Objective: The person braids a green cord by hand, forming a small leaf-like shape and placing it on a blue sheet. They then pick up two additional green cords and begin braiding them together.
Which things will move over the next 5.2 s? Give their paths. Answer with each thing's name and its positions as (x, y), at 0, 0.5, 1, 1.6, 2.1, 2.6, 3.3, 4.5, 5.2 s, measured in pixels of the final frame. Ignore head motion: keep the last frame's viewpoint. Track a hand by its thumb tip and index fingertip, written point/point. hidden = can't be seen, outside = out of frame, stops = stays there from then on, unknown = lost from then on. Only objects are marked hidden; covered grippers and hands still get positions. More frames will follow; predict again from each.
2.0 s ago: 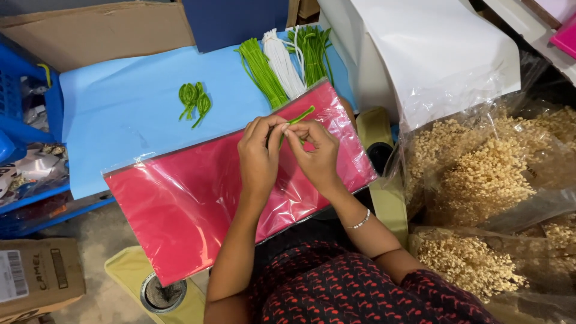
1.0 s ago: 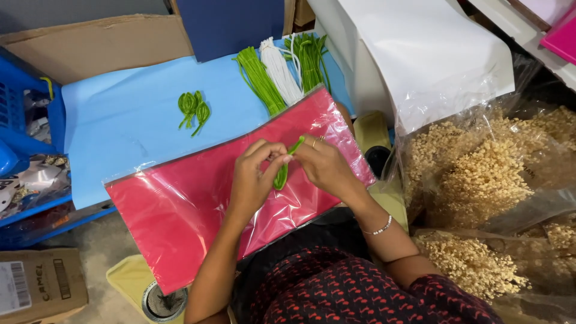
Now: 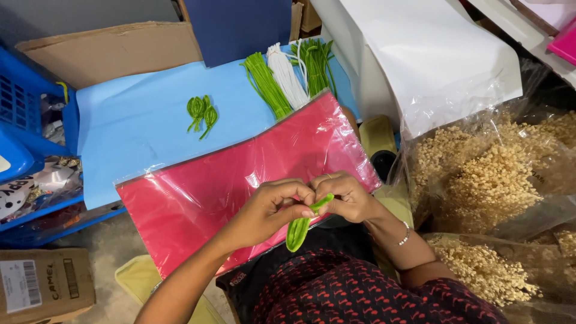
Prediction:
green pipe-cleaner leaf: (304, 219) (297, 158) (300, 145) (307, 145) (308, 165) (296, 143) (294, 140) (298, 131) (294, 136)
left hand: (313, 212)/(313, 210) (295, 162)/(295, 146) (299, 154)/(289, 138) (303, 148)/(304, 142) (301, 159)/(307, 160) (298, 151)/(292, 143) (290, 144)/(292, 141) (295, 139)/(296, 135) (292, 144)/(291, 134)
right hand: (316, 209)/(319, 210) (305, 163)/(303, 161) (309, 148)/(306, 144) (309, 147)/(308, 143) (308, 158)/(308, 156) (301, 144)/(301, 139) (298, 144)/(300, 138) (300, 138)/(301, 133) (295, 140)/(297, 139)

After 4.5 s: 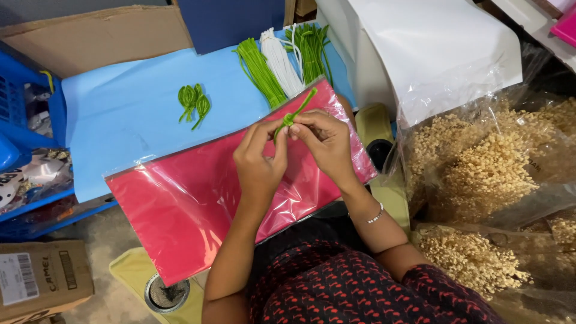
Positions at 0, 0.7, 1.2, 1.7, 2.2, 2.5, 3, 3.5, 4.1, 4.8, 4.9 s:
green pipe-cleaner leaf: (288, 120) (284, 124) (284, 160) (295, 159) (291, 136) (291, 128) (292, 135) (296, 171) (289, 144) (295, 148) (297, 156)
left hand: (285, 128)/(286, 124) (281, 133)/(281, 123) (287, 164)/(285, 156) (294, 156)/(298, 153) (289, 138)/(291, 128) (289, 136)/(289, 125) (286, 136)/(286, 129) (291, 163)/(296, 161) (283, 148)/(286, 136) (287, 149)/(292, 147) (288, 155)/(294, 155)
right hand: (290, 127)/(291, 121) (285, 128)/(287, 128) (290, 157)/(290, 161) (300, 152)/(297, 150) (293, 141)/(295, 138) (297, 136)/(296, 126) (295, 134)/(294, 133) (300, 165)/(294, 161) (295, 143)/(298, 140) (294, 145)/(299, 143) (295, 154)/(298, 149)

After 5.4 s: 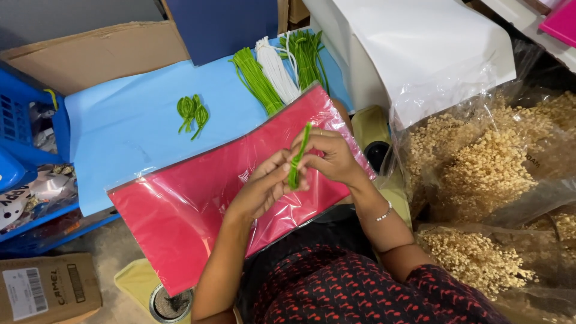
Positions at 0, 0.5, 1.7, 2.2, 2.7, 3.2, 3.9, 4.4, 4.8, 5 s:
green pipe-cleaner leaf: (295, 164) (287, 139) (265, 130) (293, 139) (293, 138) (295, 136) (296, 139) (292, 139) stops
left hand: (288, 165)/(299, 159) (283, 151)/(280, 142) (268, 131)/(262, 116) (290, 131)/(288, 122) (288, 130)/(290, 120) (287, 130)/(288, 120) (286, 129)/(287, 120) (285, 128)/(285, 118) stops
right hand: (294, 164)/(293, 158) (291, 146)/(292, 142) (283, 175)/(281, 135) (295, 138)/(294, 134) (302, 129)/(302, 129) (294, 131)/(297, 124) (299, 123)/(300, 120) (298, 122)/(295, 120) (290, 124)/(292, 112) (294, 119)/(291, 114)

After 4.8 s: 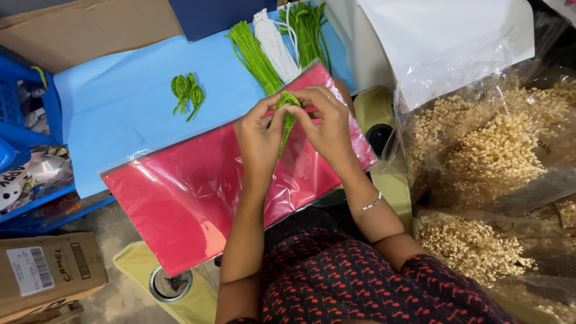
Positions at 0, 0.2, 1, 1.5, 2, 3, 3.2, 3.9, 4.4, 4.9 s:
green pipe-cleaner leaf: (288, 117) (291, 117) (287, 118) (285, 116) (279, 113) (256, 102) (253, 101) (271, 112) (291, 122) (289, 121)
left hand: (282, 111)/(282, 96) (284, 111)/(285, 94) (282, 110)/(282, 103) (279, 111)/(271, 95) (278, 111)/(273, 107) (254, 104)/(246, 101) (252, 102)/(244, 100) (272, 111)/(264, 107) (292, 121)/(281, 103) (278, 118)/(281, 113)
right hand: (288, 105)/(290, 92) (292, 100)/(288, 95) (288, 100)/(284, 98) (286, 103)/(286, 95) (290, 107)/(287, 98) (271, 136)/(270, 131) (273, 135)/(270, 131) (282, 123)/(283, 98) (285, 104)/(286, 92) (295, 112)/(295, 109)

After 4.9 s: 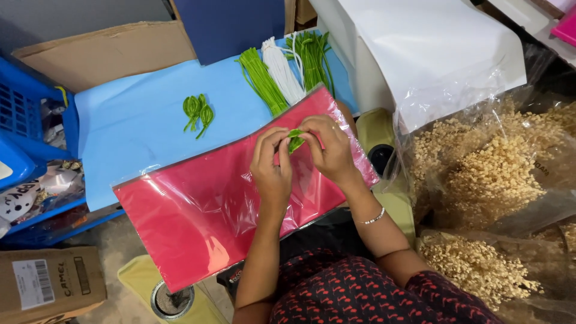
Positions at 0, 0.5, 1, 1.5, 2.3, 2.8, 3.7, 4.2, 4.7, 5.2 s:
green pipe-cleaner leaf: (294, 140) (302, 157) (290, 153) (292, 145) (292, 147) (293, 145) (287, 141) (301, 160) (301, 165) (298, 143)
left hand: (285, 137)/(287, 133) (298, 152)/(297, 147) (284, 144)/(284, 133) (285, 141)/(284, 126) (285, 138)/(286, 128) (282, 139)/(287, 124) (282, 137)/(279, 124) (283, 147)/(288, 135) (280, 143)/(287, 146) (295, 140)/(288, 129)
right hand: (301, 132)/(300, 130) (300, 142)/(298, 143) (291, 141)/(290, 139) (294, 133)/(289, 129) (293, 137)/(294, 129) (297, 133)/(291, 129) (291, 133)/(289, 126) (290, 149)/(287, 146) (292, 153)/(290, 154) (297, 133)/(295, 127)

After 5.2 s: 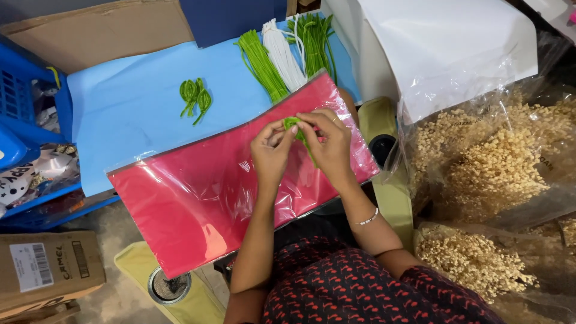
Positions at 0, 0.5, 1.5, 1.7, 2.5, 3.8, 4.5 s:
green pipe-cleaner leaf: (299, 132) (291, 137) (292, 138) (290, 136) (292, 137) (289, 132) (299, 152)
left hand: (296, 129)/(289, 118) (284, 130)/(285, 118) (292, 133)/(284, 119) (289, 132)/(283, 119) (285, 131)/(288, 120) (294, 138)/(296, 132) (295, 155)/(300, 156)

